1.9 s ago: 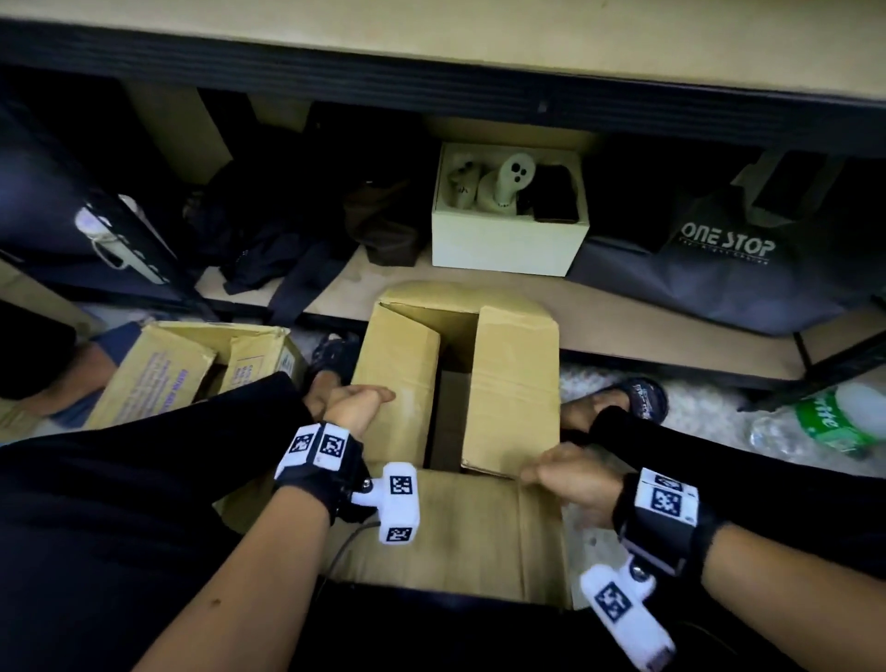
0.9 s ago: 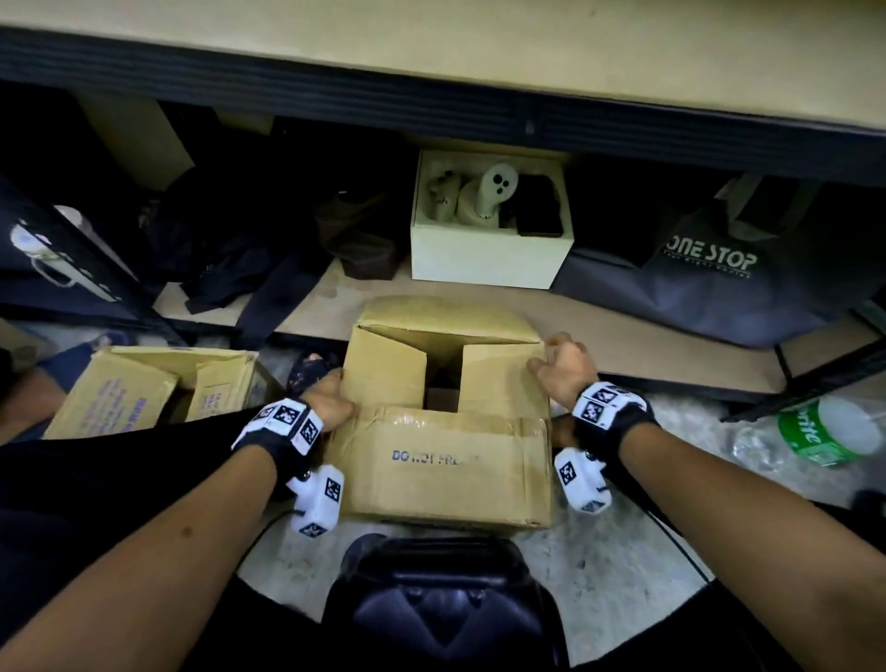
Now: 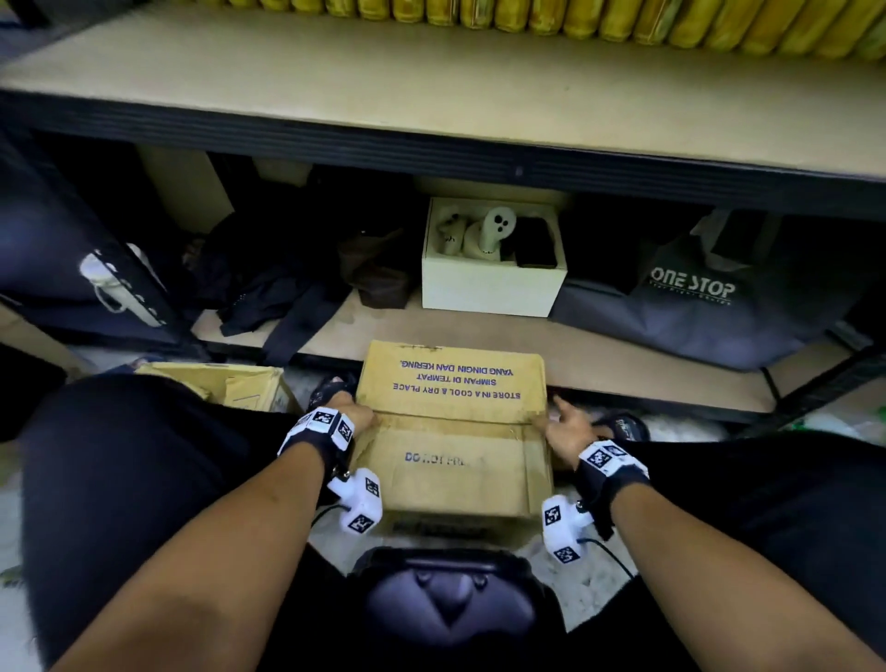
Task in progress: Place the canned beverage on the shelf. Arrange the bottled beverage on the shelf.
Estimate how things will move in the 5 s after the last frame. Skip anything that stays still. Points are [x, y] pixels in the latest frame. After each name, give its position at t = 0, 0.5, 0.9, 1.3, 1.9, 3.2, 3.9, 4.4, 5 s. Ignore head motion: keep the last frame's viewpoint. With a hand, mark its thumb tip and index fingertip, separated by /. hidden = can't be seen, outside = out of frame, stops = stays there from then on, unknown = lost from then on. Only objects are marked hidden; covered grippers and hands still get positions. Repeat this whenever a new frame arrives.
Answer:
brown cardboard box: [450, 432] [455, 417] [452, 379] [489, 91] [489, 91] hidden hidden hidden hidden
left hand: [380, 416]/[362, 405] [366, 396]/[367, 405] [371, 355]/[368, 366] [342, 167]/[362, 182] unknown
right hand: [529, 415]/[550, 401] [544, 403]/[538, 413] [505, 372]/[509, 391] [450, 126]/[452, 151] unknown

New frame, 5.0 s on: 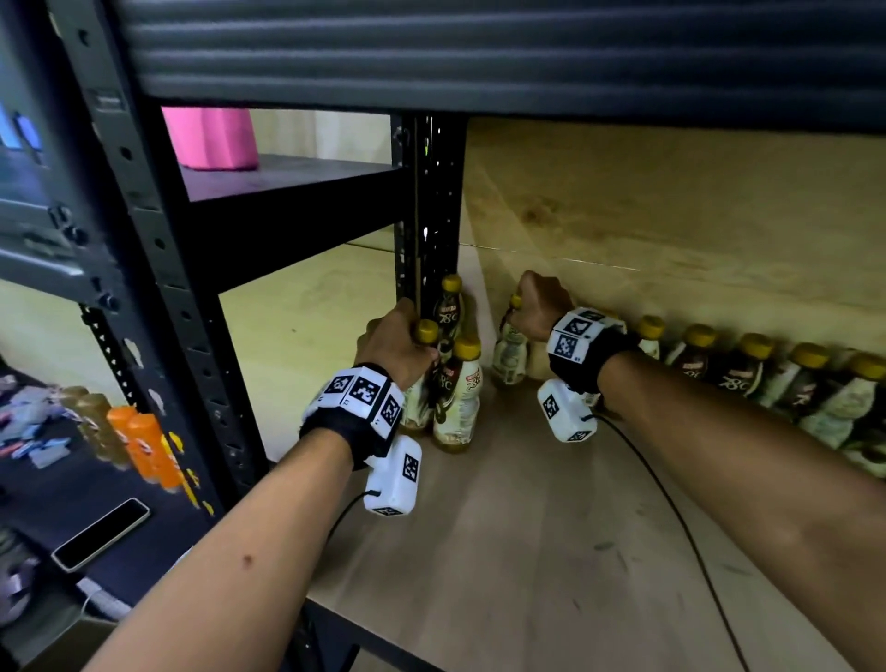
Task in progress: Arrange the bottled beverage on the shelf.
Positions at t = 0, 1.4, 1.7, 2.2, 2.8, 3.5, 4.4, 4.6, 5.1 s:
yellow-capped drink bottle: [511, 344] [516, 342] [513, 343] [529, 345] [536, 330] stops
yellow-capped drink bottle: [419, 377] [417, 377] [419, 379] [420, 382] [424, 381] [444, 375] [451, 383] [453, 384] [461, 386]
yellow-capped drink bottle: [458, 395] [458, 395] [458, 395] [458, 395] [462, 397] [514, 397] [546, 408] stops
yellow-capped drink bottle: [648, 337] [648, 337] [648, 337] [648, 337] [648, 337] [648, 337] [648, 337] [648, 337] [672, 423]
left hand: [432, 349]/[417, 328] [430, 351]/[421, 325] [431, 352]/[420, 328] [430, 352]/[418, 330] [432, 347]/[424, 329] [453, 341]/[450, 327] [471, 348]/[459, 330] [512, 302]/[504, 265] [627, 351]/[610, 341]
right hand: [511, 312]/[525, 293] [511, 315]/[520, 300] [518, 315]/[513, 302] [536, 320]/[532, 301] [455, 396]/[450, 380] [496, 383]/[511, 374] [529, 345]/[546, 336] [630, 342]/[640, 296] [709, 438]/[701, 402]

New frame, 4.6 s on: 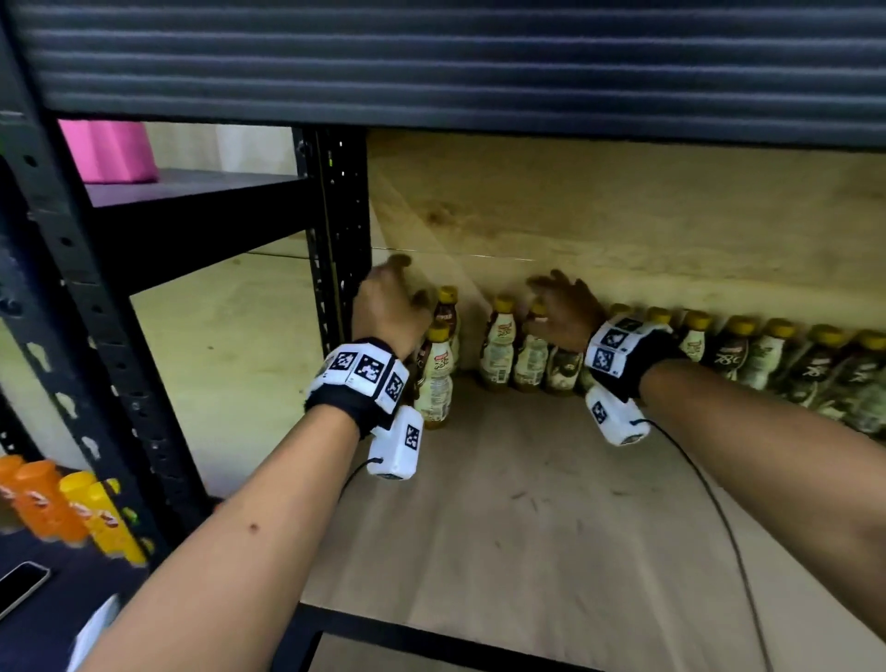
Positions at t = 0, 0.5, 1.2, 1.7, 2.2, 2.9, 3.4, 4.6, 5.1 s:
yellow-capped drink bottle: [498, 342] [511, 322] [583, 424] [567, 405] [356, 412] [340, 419] stops
yellow-capped drink bottle: [532, 346] [578, 382] [650, 465] [631, 456] [406, 427] [428, 426] [426, 428] [416, 416] [416, 416]
yellow-capped drink bottle: [563, 366] [563, 366] [563, 366] [563, 366] [563, 366] [563, 366] [563, 366] [534, 332] [518, 321]
yellow-capped drink bottle: [611, 343] [611, 343] [611, 343] [611, 343] [611, 343] [611, 343] [611, 343] [611, 354] [590, 339]
left hand: [420, 291]/[410, 260] [525, 328]/[512, 322] [567, 441]/[588, 404] [588, 404]/[576, 360] [382, 389]/[362, 370] [350, 389]/[337, 361] [357, 390]/[334, 362] [552, 328]/[541, 344] [516, 321]/[506, 311]
right hand: [525, 319]/[530, 281] [592, 390]/[584, 362] [659, 423]/[655, 387] [615, 423]/[621, 392] [395, 401]/[397, 374] [434, 397]/[436, 381] [415, 402]/[426, 383] [592, 360]/[649, 328] [579, 344]/[597, 334]

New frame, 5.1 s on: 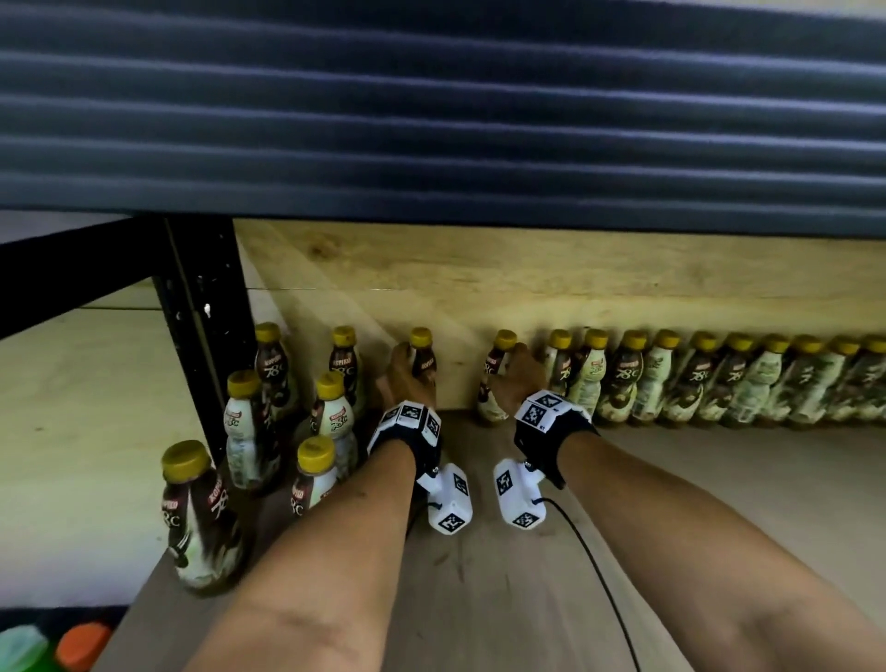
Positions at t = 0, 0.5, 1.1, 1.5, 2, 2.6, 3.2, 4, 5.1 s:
yellow-capped drink bottle: [558, 360] [561, 368] [564, 378] [531, 422] [427, 429] [428, 427] [433, 424] [440, 420] [440, 420]
yellow-capped drink bottle: [588, 371] [588, 371] [584, 413] [580, 448] [506, 433] [508, 433] [518, 421] stops
yellow-capped drink bottle: [623, 377] [623, 377] [623, 377] [623, 377] [623, 377] [623, 377] [625, 380] [627, 383] [412, 519]
yellow-capped drink bottle: [655, 377] [655, 377] [655, 377] [655, 377] [655, 377] [655, 377] [654, 381] [653, 385] [462, 503]
left hand: [422, 357]/[412, 346] [451, 335]/[411, 301] [583, 377]/[565, 357] [543, 406]/[536, 390] [428, 409]/[425, 391] [428, 405]/[424, 390] [475, 354]/[455, 312] [632, 367]/[621, 347] [421, 470]/[393, 450]
right hand: [490, 373]/[507, 359] [523, 331]/[535, 328] [596, 414]/[608, 389] [560, 418]/[580, 415] [493, 406]/[507, 401] [496, 404]/[511, 400] [553, 321]/[568, 318] [647, 376]/[662, 377] [470, 499]/[458, 475]

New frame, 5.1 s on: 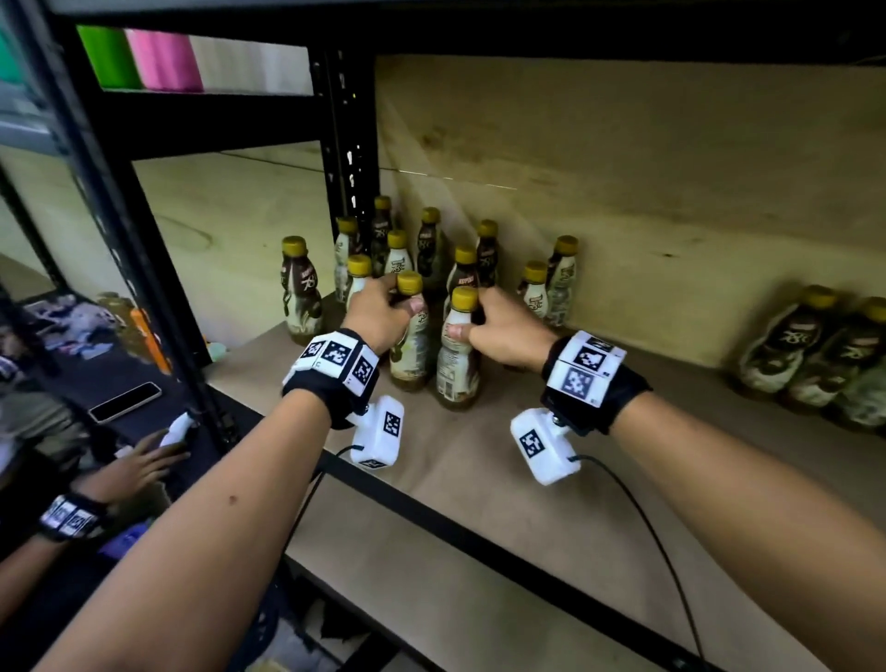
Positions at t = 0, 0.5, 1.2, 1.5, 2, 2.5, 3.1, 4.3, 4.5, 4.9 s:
yellow-capped drink bottle: [458, 349] [475, 359] [475, 360] [476, 356] [478, 348] stops
yellow-capped drink bottle: hidden hidden hidden hidden [790, 341] [672, 310] [631, 294] [643, 284] stops
yellow-capped drink bottle: hidden hidden hidden hidden [855, 362] [736, 335] [719, 322] [740, 296] stops
yellow-capped drink bottle: outside outside outside outside outside outside outside [864, 401] [771, 387] [630, 345]
yellow-capped drink bottle: outside outside outside outside outside outside outside outside [827, 418] [720, 371]
left hand: [425, 302]/[417, 289] [432, 299]/[418, 289] [453, 279]/[424, 253] [642, 237]/[628, 218] [826, 337]/[797, 313] [680, 299]/[673, 267] [633, 284]/[632, 259] outside [799, 373]/[795, 369] [643, 322]/[634, 313]
right hand: [444, 327]/[451, 316] [467, 339]/[469, 326] [476, 327]/[482, 293] [683, 281]/[698, 258] [834, 354]/[862, 350] [727, 319]/[743, 316] [718, 307]/[725, 307] outside [823, 374]/[842, 395] [716, 328]/[743, 340]

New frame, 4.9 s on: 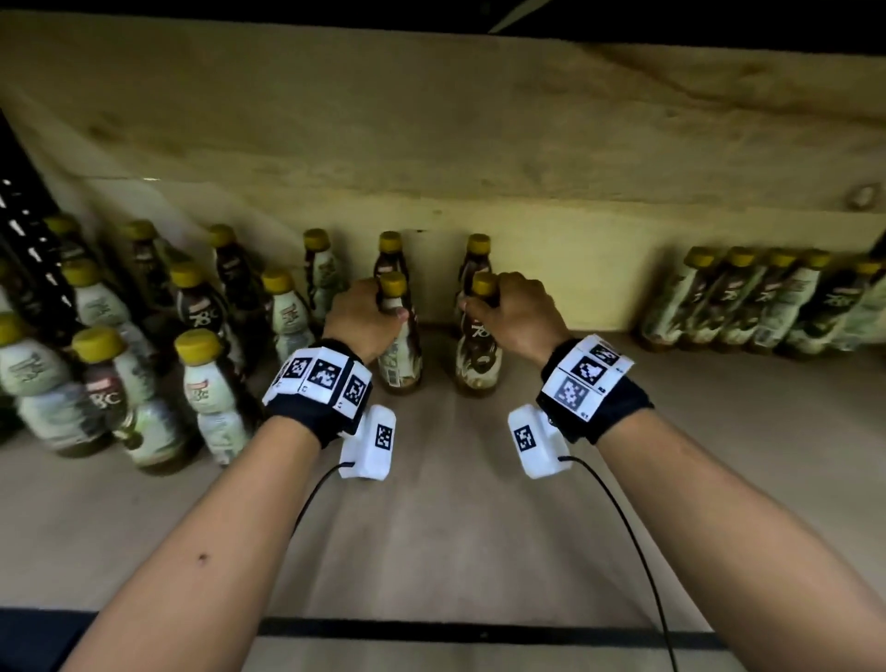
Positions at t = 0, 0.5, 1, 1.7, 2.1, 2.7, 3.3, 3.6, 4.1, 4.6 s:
yellow-capped drink bottle: [397, 333] [385, 330] [378, 335] hidden hidden [371, 318] stops
yellow-capped drink bottle: [479, 334] [478, 335] [466, 336] [468, 314] stops
yellow-capped drink bottle: [677, 298] [677, 298] [677, 298] [677, 298] [671, 301] [576, 376] [353, 411] stops
yellow-capped drink bottle: [718, 298] [718, 298] [718, 298] [717, 301] [693, 304] [617, 383] [425, 408] [464, 406] stops
yellow-capped drink bottle: [753, 298] [753, 298] [753, 298] [753, 298] [789, 304] [803, 398] stops
left hand: [402, 306]/[396, 298] [391, 306]/[380, 293] [384, 306]/[368, 278] [693, 277]/[675, 259] [690, 283]/[668, 277] [604, 362]/[593, 356] [352, 381]/[354, 351] [353, 379]/[353, 351] [355, 377]/[353, 352] [371, 377]/[362, 324]
right hand: [461, 298]/[488, 301] [463, 294]/[490, 305] [438, 298]/[464, 316] [734, 265]/[762, 240] [716, 283]/[721, 269] [625, 356]/[620, 348] [394, 389]/[424, 381] [440, 387]/[465, 380] [434, 388]/[469, 384] [432, 401]/[476, 378]

